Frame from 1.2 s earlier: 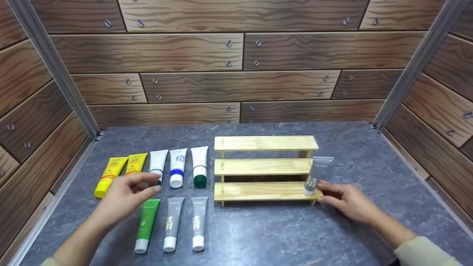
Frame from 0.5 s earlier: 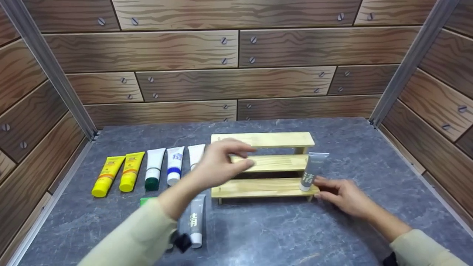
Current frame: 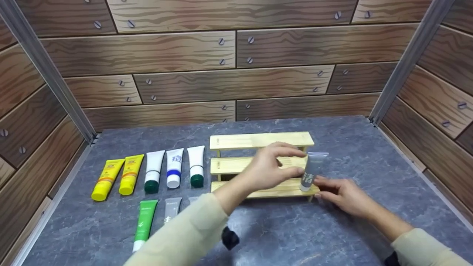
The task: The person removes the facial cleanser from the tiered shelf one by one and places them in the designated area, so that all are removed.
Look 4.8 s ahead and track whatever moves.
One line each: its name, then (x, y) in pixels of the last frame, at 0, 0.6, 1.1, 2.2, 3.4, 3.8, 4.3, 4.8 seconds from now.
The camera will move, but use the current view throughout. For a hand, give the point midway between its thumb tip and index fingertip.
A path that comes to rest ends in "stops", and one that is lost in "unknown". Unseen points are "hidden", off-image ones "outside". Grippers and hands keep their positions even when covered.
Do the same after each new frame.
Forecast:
gray facial cleanser tube with white cap: (313, 171) (313, 171) (313, 169) (273, 179) (155, 179) (126, 195) (115, 215) (116, 224)
left hand: (309, 166) (329, 168) (328, 172) (287, 173) (173, 167) (144, 181) (133, 198) (135, 207)

